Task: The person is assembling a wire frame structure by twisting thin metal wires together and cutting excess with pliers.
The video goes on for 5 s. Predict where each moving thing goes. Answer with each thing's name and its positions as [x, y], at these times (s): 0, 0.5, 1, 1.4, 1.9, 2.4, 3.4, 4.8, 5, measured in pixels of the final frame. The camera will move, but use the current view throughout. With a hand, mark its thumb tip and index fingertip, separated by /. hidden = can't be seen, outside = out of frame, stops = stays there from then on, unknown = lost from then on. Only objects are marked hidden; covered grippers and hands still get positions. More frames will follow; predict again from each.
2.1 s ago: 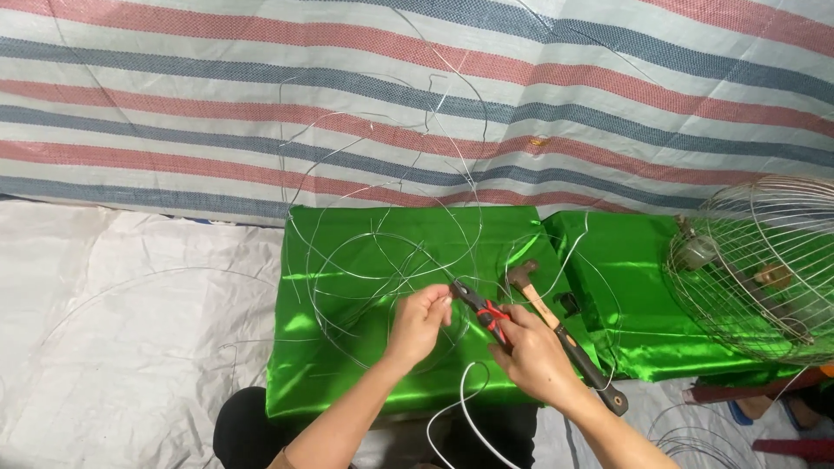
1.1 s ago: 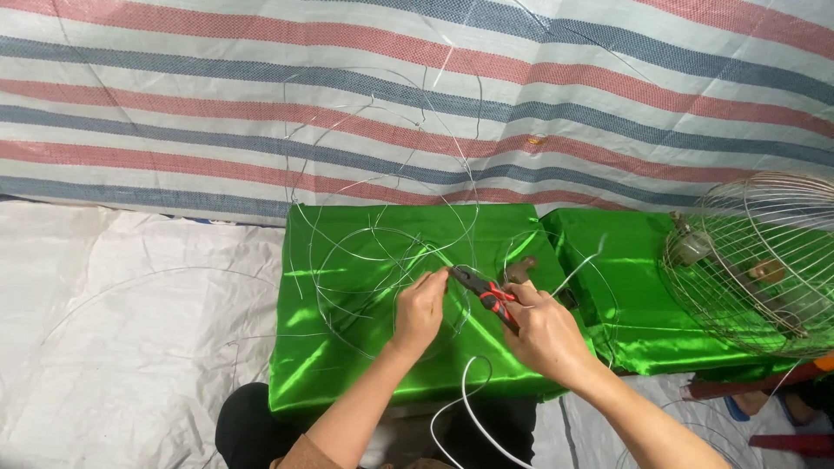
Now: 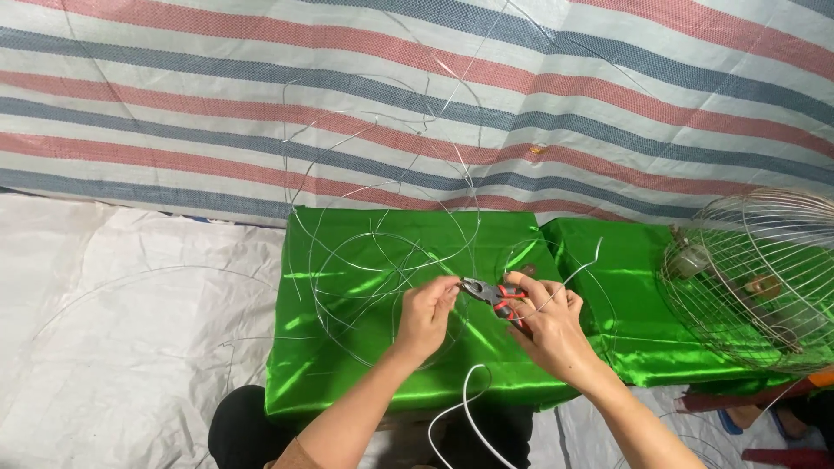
red and black pliers: [495, 296] [496, 298] [498, 298] [500, 298] [505, 295] [498, 287] [510, 297] [520, 301] [519, 302]
left hand: [452, 285]/[466, 286] [456, 299]/[459, 314] [456, 296]/[462, 302] [456, 299]/[466, 302] [438, 287]/[456, 282] [458, 282]/[473, 266] [475, 275]/[487, 276] [483, 283]/[496, 283] [483, 281]/[497, 284]
right hand: [511, 330]/[501, 303] [533, 309]/[518, 303] [518, 322]/[507, 309] [530, 318]/[518, 308] [519, 329]/[503, 303] [513, 328]/[507, 295] [522, 344]/[518, 326] [540, 339]/[539, 315] [527, 341]/[529, 323]

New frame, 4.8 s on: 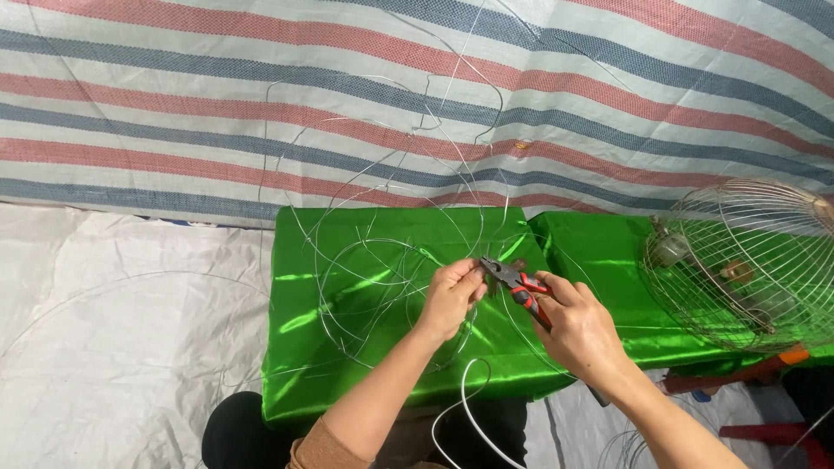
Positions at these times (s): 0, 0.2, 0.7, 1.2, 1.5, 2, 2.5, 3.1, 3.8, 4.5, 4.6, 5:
red and black pliers: [517, 285] [517, 287] [549, 269] [572, 269] [571, 267] [564, 258] [557, 263] [579, 267] [586, 247] [609, 225] [609, 215] [611, 207]
left hand: [482, 270]/[495, 270] [482, 268]/[496, 270] [482, 271]/[497, 265] [482, 262]/[497, 258] [484, 262]/[500, 262] [488, 267]/[502, 276] [488, 255]/[495, 275] [485, 262]/[484, 294] [496, 242]/[508, 255] [478, 229]/[493, 235] [476, 230]/[493, 228] [480, 240]/[489, 221]
right hand: [538, 321]/[536, 298] [527, 323]/[528, 306] [536, 317]/[533, 285] [544, 310]/[535, 277] [544, 309]/[532, 277] [561, 281]/[556, 273] [555, 278]/[544, 268] [542, 305]/[522, 284] [550, 283]/[542, 263] [553, 270]/[548, 232] [552, 264]/[550, 223] [571, 261]/[571, 225]

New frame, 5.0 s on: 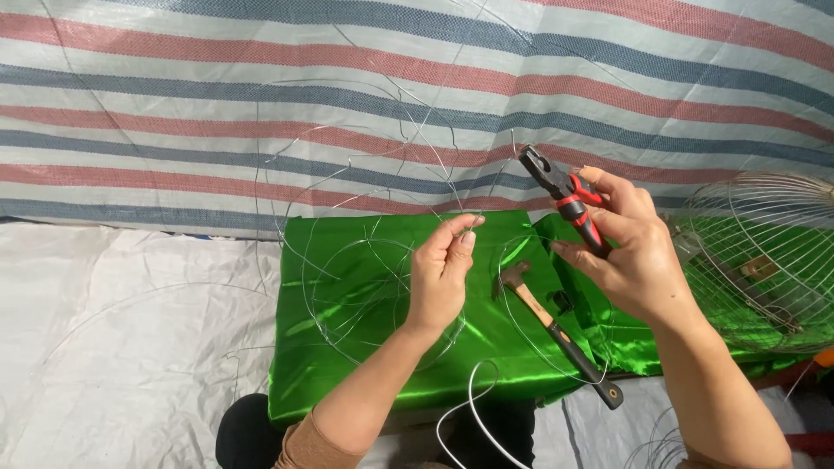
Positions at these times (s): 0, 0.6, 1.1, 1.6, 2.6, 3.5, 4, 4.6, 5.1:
red and black pliers: [566, 195] [499, 299] [480, 321] stops
left hand: [473, 238]/[481, 220] [434, 183]/[452, 191] [420, 185]/[435, 185] [400, 231]/[398, 190] [394, 269]/[395, 273] [391, 265]/[392, 270] [391, 266]/[390, 272] [388, 268]/[384, 278] [386, 267]/[388, 271]
right hand: [564, 256]/[561, 221] [496, 326]/[504, 314] [448, 310]/[445, 299] [376, 327]/[376, 330] [396, 320]/[390, 314] [446, 338]/[431, 340] unknown

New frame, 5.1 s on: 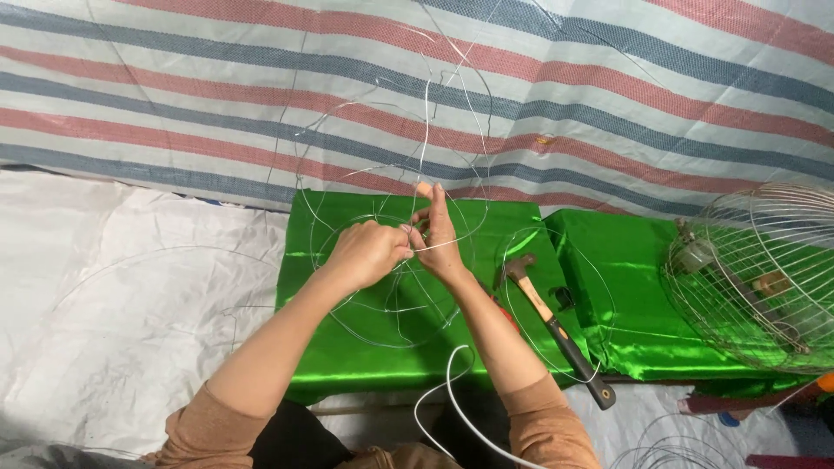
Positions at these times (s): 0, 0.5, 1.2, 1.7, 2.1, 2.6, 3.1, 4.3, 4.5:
left hand: [402, 251]/[403, 255] [402, 253]/[406, 255] [400, 250]/[405, 252] [405, 260]/[409, 263] [415, 269]/[417, 272] [394, 246]/[399, 258] [411, 254]/[413, 253] [408, 260]/[403, 264] [409, 258]/[407, 256]
right hand: [400, 222]/[439, 175] [409, 176]/[425, 165] [442, 250]/[442, 248] [448, 137]/[466, 103] [453, 171]/[448, 158] [458, 219]/[453, 216] [417, 225]/[425, 206] [421, 267]/[409, 260] [423, 259]/[410, 250]

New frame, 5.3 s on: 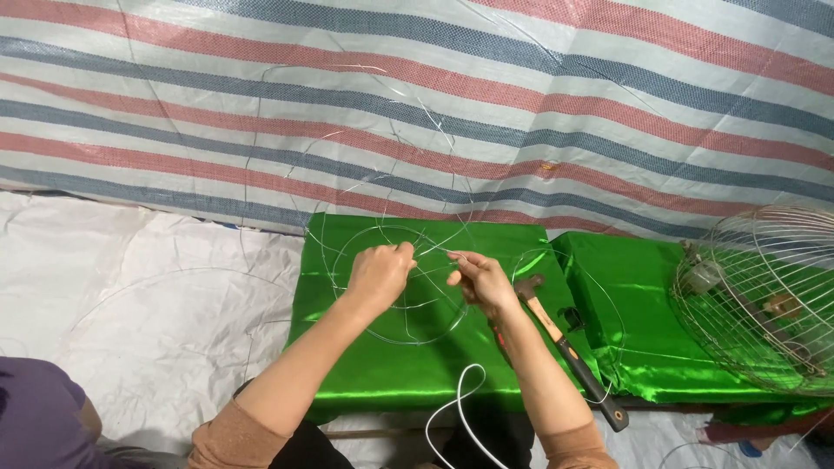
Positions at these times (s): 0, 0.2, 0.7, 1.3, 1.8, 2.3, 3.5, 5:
silver wire frame structure: [387, 215] [392, 215] [395, 221] [419, 245] [424, 254] [426, 252] [428, 255] [419, 233]
left hand: [409, 258]/[403, 263] [413, 257]/[407, 264] [422, 264]/[424, 263] [428, 283]/[434, 276] [429, 294]/[437, 278] [432, 301]/[436, 285] [434, 294]/[437, 299] [431, 267]/[437, 262]
right hand: [461, 259]/[452, 253] [468, 283]/[456, 277] [460, 340]/[446, 335] [497, 331]/[480, 335] [481, 364]/[474, 359] [478, 366]/[477, 364] [453, 229]/[460, 224] [402, 323]/[412, 331]

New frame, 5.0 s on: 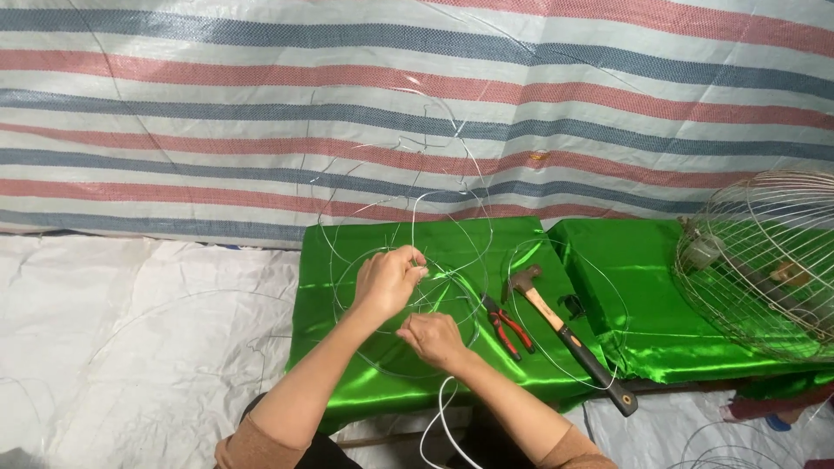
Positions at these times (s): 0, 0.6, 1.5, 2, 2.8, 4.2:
left hand: [416, 270]/[422, 264] [413, 264]/[424, 262] [413, 265]/[422, 270] [427, 257]/[428, 267] [333, 261]/[331, 240] [323, 208]/[318, 198]
right hand: [398, 328]/[410, 336] [397, 336]/[412, 340] [428, 194]/[418, 183] [443, 163]/[430, 178] [509, 219]/[513, 192] [469, 315]/[476, 297]

